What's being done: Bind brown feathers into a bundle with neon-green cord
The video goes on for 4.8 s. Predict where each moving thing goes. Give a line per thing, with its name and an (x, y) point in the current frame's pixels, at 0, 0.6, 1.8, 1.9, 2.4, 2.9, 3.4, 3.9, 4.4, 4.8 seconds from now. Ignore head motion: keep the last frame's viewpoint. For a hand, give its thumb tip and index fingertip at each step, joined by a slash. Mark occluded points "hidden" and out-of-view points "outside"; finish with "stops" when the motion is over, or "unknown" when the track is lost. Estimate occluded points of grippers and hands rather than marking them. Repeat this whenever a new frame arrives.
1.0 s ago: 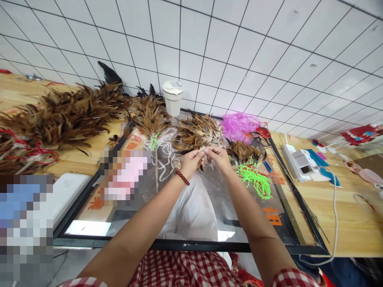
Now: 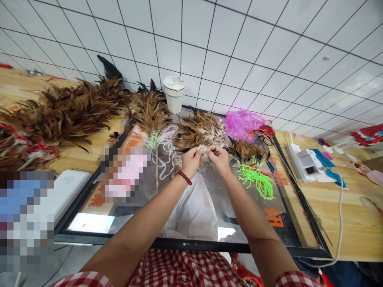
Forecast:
left hand: (204, 148)/(202, 156) (200, 145)/(201, 148) (211, 154)/(210, 158) (212, 154)/(210, 159) (209, 151)/(208, 156) (207, 149)/(206, 155) (204, 147)/(201, 152) (206, 148)/(204, 153) (202, 145)/(200, 152) (203, 146)/(200, 151)

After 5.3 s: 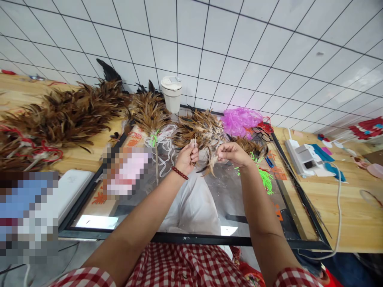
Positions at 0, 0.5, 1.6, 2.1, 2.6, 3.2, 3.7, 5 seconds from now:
small brown feather bundle: (194, 151) (202, 155) (204, 159) stops
neon-green cord: hidden hidden hidden hidden hidden (246, 160) (247, 159) (211, 151)
left hand: (197, 141)/(196, 146) (205, 146)/(202, 151) (209, 150)/(209, 156) (207, 149)/(206, 155) (206, 148)/(204, 154) (206, 147)/(204, 153) (206, 146)/(204, 153) (210, 152)/(207, 158)
right hand: (215, 154)/(216, 156) (208, 146)/(206, 142) (207, 149)/(207, 151) (207, 148)/(200, 144) (208, 149)/(202, 146) (249, 159)/(248, 162) (248, 157)/(248, 158) (211, 151)/(208, 151)

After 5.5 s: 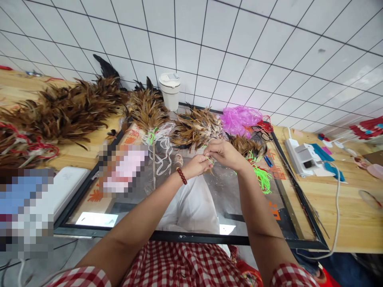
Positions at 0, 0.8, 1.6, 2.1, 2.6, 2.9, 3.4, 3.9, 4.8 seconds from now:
small brown feather bundle: (208, 160) (207, 158) (203, 156) (201, 155) (200, 152) (201, 156) (202, 158) (205, 157) (205, 159)
neon-green cord: (209, 155) (210, 154) (190, 149) (189, 148) (189, 145) (200, 146) (198, 146) (207, 147) (211, 150)
left hand: (216, 159)/(210, 167) (211, 154)/(207, 163) (203, 145)/(205, 147) (202, 144)/(201, 150) (201, 142)/(200, 147) (204, 146)/(202, 147) (210, 150)/(207, 149) (212, 152)/(210, 157) (210, 149)/(206, 157)
right hand: (210, 152)/(205, 156) (214, 151)/(212, 156) (215, 141)/(213, 140) (206, 146)/(205, 149) (203, 153)/(203, 148) (206, 150)/(204, 150) (207, 147)/(206, 149) (216, 147)/(213, 150) (222, 145)/(218, 148)

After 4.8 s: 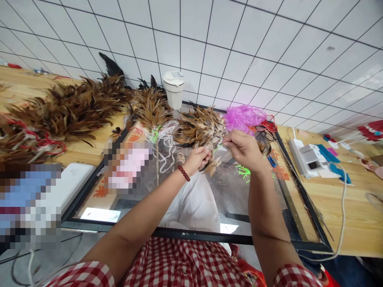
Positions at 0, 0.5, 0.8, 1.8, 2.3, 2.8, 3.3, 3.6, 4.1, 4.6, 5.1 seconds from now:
neon-green cord: (214, 149) (219, 153) (210, 152) (203, 143) (204, 142) (212, 152) (205, 144) (202, 142) (201, 151) (201, 148) (204, 151)
left hand: (213, 148)/(209, 156) (222, 156)/(219, 163) (211, 145)/(208, 153) (207, 142)/(205, 148) (210, 148)/(209, 149) (220, 158)/(215, 164) (211, 148)/(211, 157) (211, 150)/(211, 152) (207, 150)/(210, 151) (203, 144)/(206, 144) (207, 146)/(209, 146)
right hand: (226, 143)/(222, 147) (214, 153)/(211, 155) (217, 158)/(216, 163) (207, 149)/(203, 142) (213, 148)/(215, 151) (212, 150)/(212, 152) (212, 150)/(210, 153) (213, 150)/(213, 152) (212, 154)/(211, 155) (206, 153)/(207, 156) (208, 146)/(209, 148)

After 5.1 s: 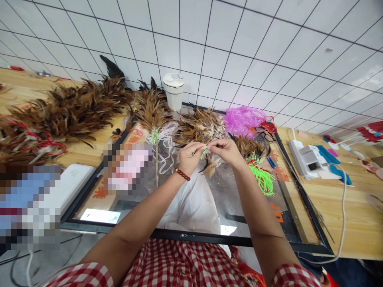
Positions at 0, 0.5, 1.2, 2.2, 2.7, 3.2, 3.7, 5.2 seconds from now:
small brown feather bundle: (206, 155) (206, 155) (207, 152) (206, 148) (209, 140) (196, 140) (199, 140) (241, 146)
neon-green cord: (203, 151) (203, 151) (198, 149) (199, 144) (207, 132) (200, 142) (197, 141) hidden
left hand: (206, 147)/(208, 147) (205, 147)/(207, 148) (202, 145)/(203, 147) (199, 142)/(200, 145) (206, 147)/(205, 146) (201, 143)/(197, 140) (202, 143)/(198, 144) (197, 142)/(196, 140)
right hand: (207, 147)/(208, 149) (207, 148)/(210, 147) (209, 145)/(214, 150) (206, 145)/(208, 139) (213, 136)/(216, 134) (201, 148)/(201, 145) (201, 149)/(204, 151) (247, 150)/(249, 150)

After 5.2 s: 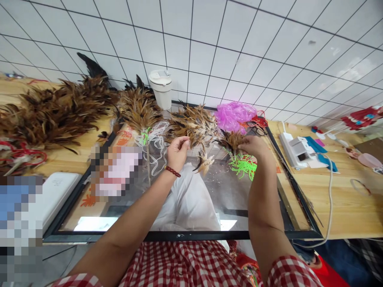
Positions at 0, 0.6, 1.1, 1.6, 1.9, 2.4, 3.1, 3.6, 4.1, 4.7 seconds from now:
few loose brown feathers: hidden (205, 157) (201, 151) (192, 154) (191, 154) (195, 149) (186, 145) (191, 146) (195, 148) (193, 148)
left hand: (189, 141)/(188, 139) (192, 144)/(193, 141) (199, 147)/(201, 147) (191, 141)/(192, 142) (187, 139)/(186, 142) (196, 142)/(194, 143) (184, 135)/(183, 140) (193, 141)/(192, 145) stops
right hand: (240, 146)/(242, 146) (211, 155)/(205, 154) (207, 147)/(202, 148) (209, 147)/(204, 146) (200, 153)/(193, 151) (201, 149)/(195, 149) (199, 151)/(192, 147) (201, 148)/(197, 149) (200, 145)/(199, 145) (194, 160)/(197, 159)

